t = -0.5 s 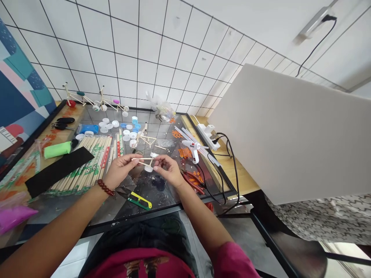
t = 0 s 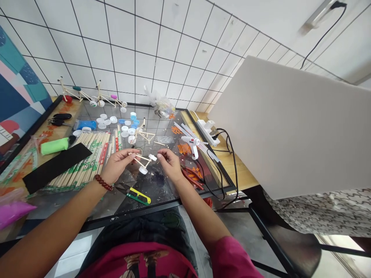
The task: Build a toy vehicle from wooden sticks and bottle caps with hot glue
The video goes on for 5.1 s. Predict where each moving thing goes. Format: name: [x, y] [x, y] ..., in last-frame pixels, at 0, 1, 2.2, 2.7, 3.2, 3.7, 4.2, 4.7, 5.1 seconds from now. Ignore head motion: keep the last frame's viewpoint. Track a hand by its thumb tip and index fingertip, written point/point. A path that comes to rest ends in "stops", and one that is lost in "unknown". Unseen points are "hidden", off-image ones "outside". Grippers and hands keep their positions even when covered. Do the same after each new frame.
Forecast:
triangular stick axle with two white cap wheels: [144, 161] [142, 168] [142, 165] [145, 153] [145, 154] [146, 154] [146, 155] [146, 156] [146, 160]
left hand: [138, 154]/[139, 152] [145, 162]/[143, 154] [143, 158]/[140, 153] [141, 157]/[133, 155] [142, 157]/[134, 155] [144, 160]/[138, 157] [144, 160]/[138, 156] [143, 162]/[140, 159] [142, 162]/[142, 161]
right hand: [157, 155]/[157, 154] [149, 164]/[146, 170] [151, 160]/[147, 163] [158, 154]/[155, 146] [150, 162]/[149, 152] [151, 160]/[150, 154] [149, 162]/[150, 157] [150, 164]/[151, 156] [152, 166]/[151, 158]

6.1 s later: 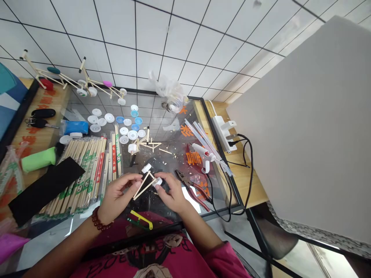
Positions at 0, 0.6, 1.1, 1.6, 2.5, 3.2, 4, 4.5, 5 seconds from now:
triangular stick axle with two white cap wheels: [147, 181] [154, 175] [156, 181] [157, 191] [148, 190] [156, 179] [154, 179] [153, 177] [145, 182]
left hand: [138, 183]/[141, 178] [152, 186]/[147, 158] [152, 193]/[147, 168] [155, 177]/[154, 174] [136, 189]/[134, 184] [149, 174]/[141, 172] [148, 186]/[146, 180] [144, 188]/[150, 188] [139, 188]/[149, 186]
right hand: [156, 186]/[153, 178] [158, 184]/[153, 180] [163, 173]/[159, 174] [149, 183]/[153, 188] [162, 168]/[159, 169] [169, 164]/[164, 166] [170, 163]/[165, 167] [151, 187]/[147, 184] [148, 191]/[146, 188]

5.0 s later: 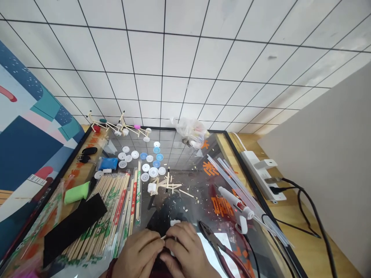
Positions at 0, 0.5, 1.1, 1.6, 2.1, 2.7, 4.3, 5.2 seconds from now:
triangular stick axle with two white cap wheels: [163, 238] [162, 241] [164, 237] [163, 237] [159, 236] [158, 235] [168, 227] [168, 227]
stick tricycle with teal seat and red wheel: [103, 126] [103, 126] [107, 126] [103, 126] [69, 133] [130, 214] hidden [128, 252]
left hand: [155, 247]/[167, 246] [126, 227]/[135, 222] [101, 117]/[104, 120] [94, 115]/[97, 117] [66, 121]/[70, 117] [117, 198]/[125, 179] unknown
right hand: [165, 251]/[163, 247] [168, 239]/[165, 243] [169, 239]/[165, 241] [168, 240]/[163, 241] [164, 240]/[160, 240] [159, 241]/[157, 239] [157, 273]/[160, 251] [163, 275]/[162, 259]

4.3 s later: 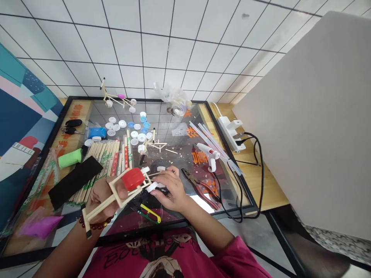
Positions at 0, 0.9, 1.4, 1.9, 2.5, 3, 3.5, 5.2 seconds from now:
stick tricycle with teal seat and red wheel: hidden [127, 180] [132, 170] [133, 171] [135, 170] [137, 171] [145, 173] [79, 97]
right hand: [150, 193]/[151, 181] [154, 190]/[153, 184] [156, 185]/[155, 180] [159, 181]/[156, 177] [160, 184]/[157, 177] [162, 182]/[159, 173] [173, 172]/[164, 167] [171, 188]/[162, 176]

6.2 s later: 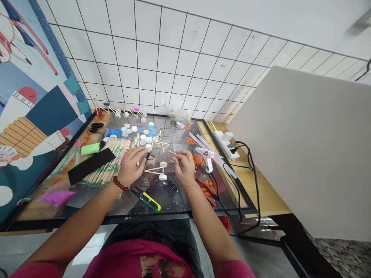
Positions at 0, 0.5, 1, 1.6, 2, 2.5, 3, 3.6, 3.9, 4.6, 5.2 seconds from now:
stick bike frame with handlebar and one white wheel: [160, 144] [160, 144] [160, 144] [160, 144] [160, 144] [160, 144] [160, 144] [159, 142] [155, 137] [150, 140] [147, 139]
left hand: [144, 158]/[150, 150] [140, 156]/[144, 149] [142, 157]/[147, 151] [141, 157]/[146, 150] [142, 156]/[144, 148] [148, 146]/[145, 135] [157, 150]/[153, 128] [159, 149]/[157, 136] [155, 146]/[152, 136] [152, 149]/[148, 138] [149, 147]/[146, 137]
right hand: [175, 157]/[172, 157] [181, 154]/[181, 153] [175, 156]/[173, 157] [173, 157]/[171, 159] [173, 157]/[171, 158] [182, 152]/[179, 154] [183, 149]/[180, 150] [182, 149]/[180, 151] [182, 149]/[178, 151] [167, 172]/[165, 175] [154, 176]/[156, 170]

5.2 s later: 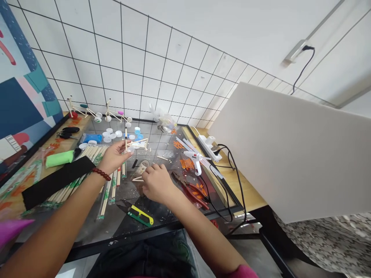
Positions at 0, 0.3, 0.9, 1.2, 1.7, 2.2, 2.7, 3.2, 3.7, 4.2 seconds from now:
triangular stick axle with two white cap wheels: [140, 178] [145, 173] [160, 159] stops
stick bike frame with handlebar and one white wheel: [134, 144] [135, 145] [139, 151] [141, 153] stops
left hand: [138, 153]/[133, 143] [138, 155]/[132, 144] [141, 160]/[137, 148] [142, 161]/[139, 150] [144, 162]/[140, 151] [145, 164]/[140, 151] [145, 164]/[141, 151] [144, 162]/[139, 145] [143, 155]/[140, 151] [143, 155]/[140, 152]
right hand: [143, 185]/[145, 179] [151, 175]/[150, 175] [158, 157]/[158, 158] [158, 158]/[157, 158] [160, 158]/[158, 158] [160, 156]/[159, 158] [159, 157]/[158, 158] [158, 158]/[157, 160] [157, 157]/[158, 159] [161, 156]/[162, 158]

